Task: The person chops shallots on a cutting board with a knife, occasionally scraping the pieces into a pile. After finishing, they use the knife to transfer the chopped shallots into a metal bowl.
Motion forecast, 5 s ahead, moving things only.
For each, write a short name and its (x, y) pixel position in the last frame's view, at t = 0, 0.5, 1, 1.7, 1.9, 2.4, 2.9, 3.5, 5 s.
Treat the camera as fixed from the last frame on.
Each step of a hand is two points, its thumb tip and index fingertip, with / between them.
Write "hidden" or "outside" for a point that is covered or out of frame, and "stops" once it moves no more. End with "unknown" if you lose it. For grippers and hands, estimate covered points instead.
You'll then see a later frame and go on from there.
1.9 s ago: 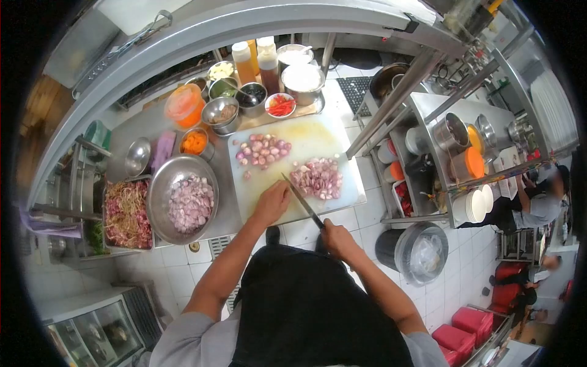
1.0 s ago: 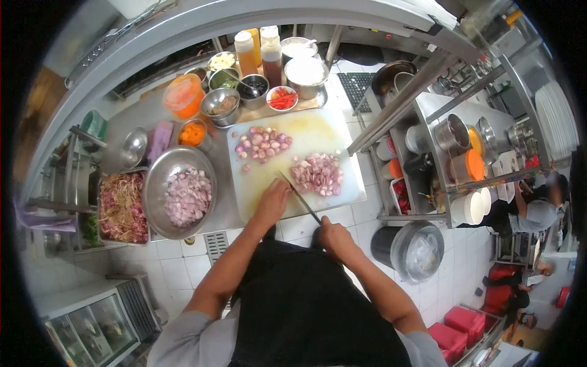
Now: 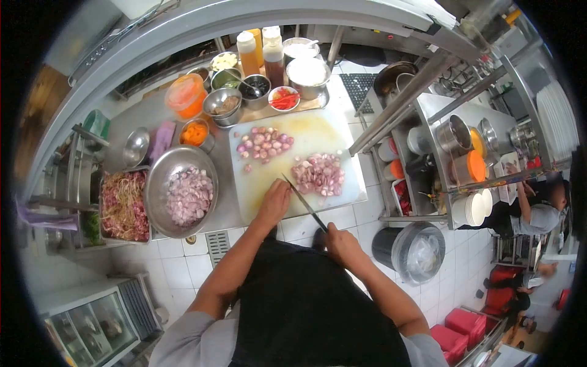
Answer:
chef's knife with yellow handle: (312, 211) (311, 210) (309, 209) (325, 208) (339, 198) (352, 210) (343, 224) (324, 215) (311, 209)
peeled shallot: (288, 184) (287, 185) (288, 184) (302, 177) hidden hidden hidden hidden hidden
peeled shallot: hidden hidden hidden hidden hidden hidden hidden (271, 173) (280, 183)
left hand: (288, 191)/(288, 189) (288, 192)/(288, 189) (288, 191)/(288, 189) (306, 207)/(309, 182) (304, 196)/(300, 171) (331, 214)/(335, 188) (263, 166)/(266, 155) (274, 179)/(272, 177) (279, 189)/(282, 187)
right hand: (327, 237)/(331, 232) (326, 234)/(330, 230) (324, 232)/(327, 228) (329, 222)/(326, 224) (346, 224)/(351, 219) (359, 236)/(369, 222) (359, 252)/(363, 242) (336, 236)/(336, 232) (331, 235)/(332, 226)

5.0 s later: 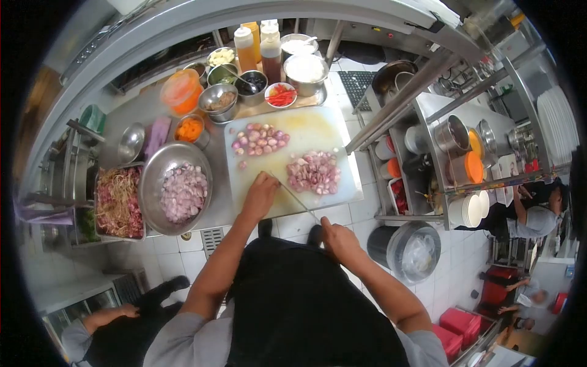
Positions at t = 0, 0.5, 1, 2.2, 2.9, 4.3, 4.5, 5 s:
left hand: (274, 187)/(277, 185) (272, 187)/(276, 185) (272, 186)/(275, 184) (278, 188)/(280, 185) (277, 188)/(279, 185) (278, 189)/(279, 185) (278, 189)/(278, 185) (239, 171)/(238, 161)

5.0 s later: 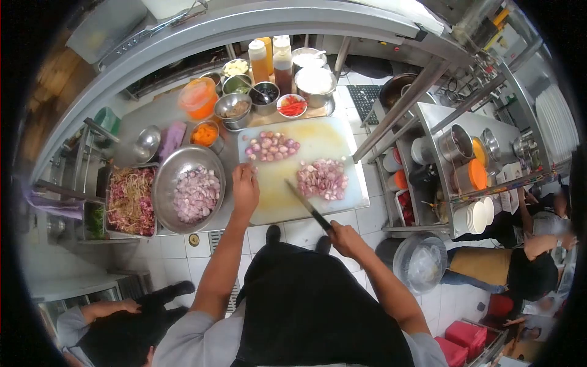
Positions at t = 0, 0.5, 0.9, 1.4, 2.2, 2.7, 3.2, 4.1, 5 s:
peeled shallot: (250, 168) (271, 183) (274, 184) (274, 184) (280, 185) (279, 184) (279, 184) (277, 184) (282, 187)
left hand: (252, 175)/(251, 165) (275, 189)/(273, 183) (274, 188)/(275, 182) (276, 190)/(276, 183) (281, 187)/(280, 183) (279, 187)/(280, 185) (278, 187)/(280, 185) (277, 188)/(279, 186) (282, 188)/(282, 186)

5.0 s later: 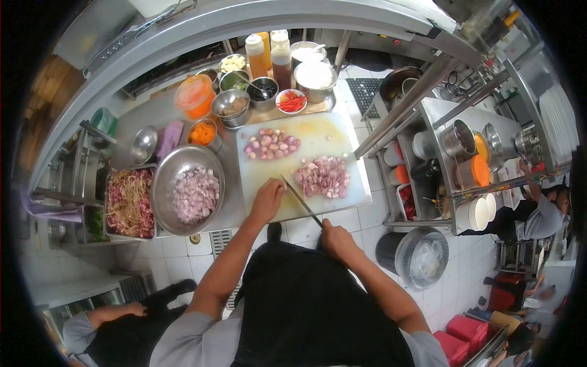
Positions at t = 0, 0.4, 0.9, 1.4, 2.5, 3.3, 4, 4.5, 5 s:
chef's knife with yellow handle: (310, 211) (311, 211) (311, 210) (312, 212) (309, 210) (306, 208) (356, 214) (342, 230) (318, 208)
left hand: (283, 187)/(282, 185) (285, 189)/(285, 187) (285, 190)/(286, 187) (285, 189)/(286, 187) (284, 189)/(284, 186) (282, 191)/(283, 187) (331, 207)/(334, 184) (271, 149)/(273, 132) (270, 161)/(269, 149)
right hand: (322, 234)/(327, 228) (324, 233)/(328, 228) (327, 235)/(329, 229) (328, 235)/(331, 230) (325, 233)/(328, 228) (318, 227)/(322, 222) (365, 239)/(375, 225) (355, 253)/(361, 243) (331, 229)/(333, 226)

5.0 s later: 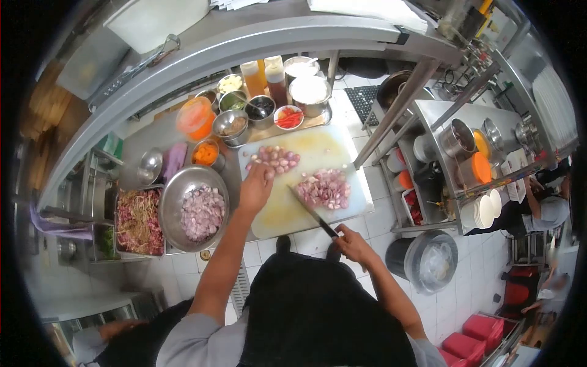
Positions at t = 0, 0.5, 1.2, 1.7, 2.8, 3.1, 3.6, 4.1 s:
chef's knife with yellow handle: (320, 220) (309, 223) (306, 223) (309, 224) stops
peeled shallot: (269, 173) (275, 200) (277, 199) stops
left hand: (270, 177)/(269, 166) (278, 206)/(279, 202) stops
right hand: (333, 240)/(336, 237) (324, 243)/(328, 235) (322, 243)/(323, 235) (323, 239)/(324, 234) stops

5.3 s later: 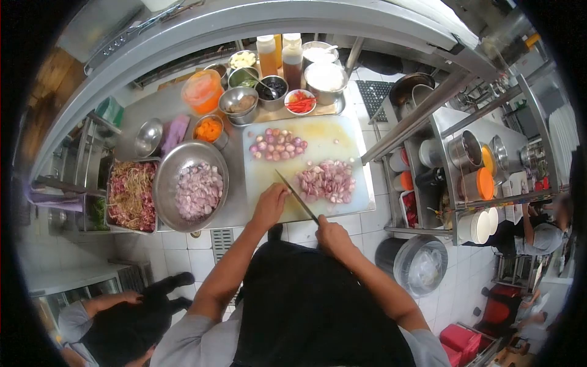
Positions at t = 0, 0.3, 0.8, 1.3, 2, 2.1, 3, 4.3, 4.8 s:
chef's knife with yellow handle: (306, 207) (310, 210) (309, 212) (308, 212) (304, 205) (306, 208) (314, 204) (319, 206) (326, 192)
left hand: (286, 192)/(285, 191) (285, 195)/(288, 189) (284, 194)/(286, 190) (284, 193)/(286, 189) (284, 193)/(285, 188) (283, 193)/(285, 189) (283, 197)/(287, 188) (294, 151)/(295, 145) (292, 153)/(291, 146)
right hand: (320, 230)/(322, 224) (327, 236)/(329, 228) (325, 238)/(327, 230) (323, 237)/(325, 228) (318, 228)/(320, 222) (322, 232)/(326, 226) (323, 225)/(328, 221) (325, 225)/(329, 223) (331, 207)/(333, 206)

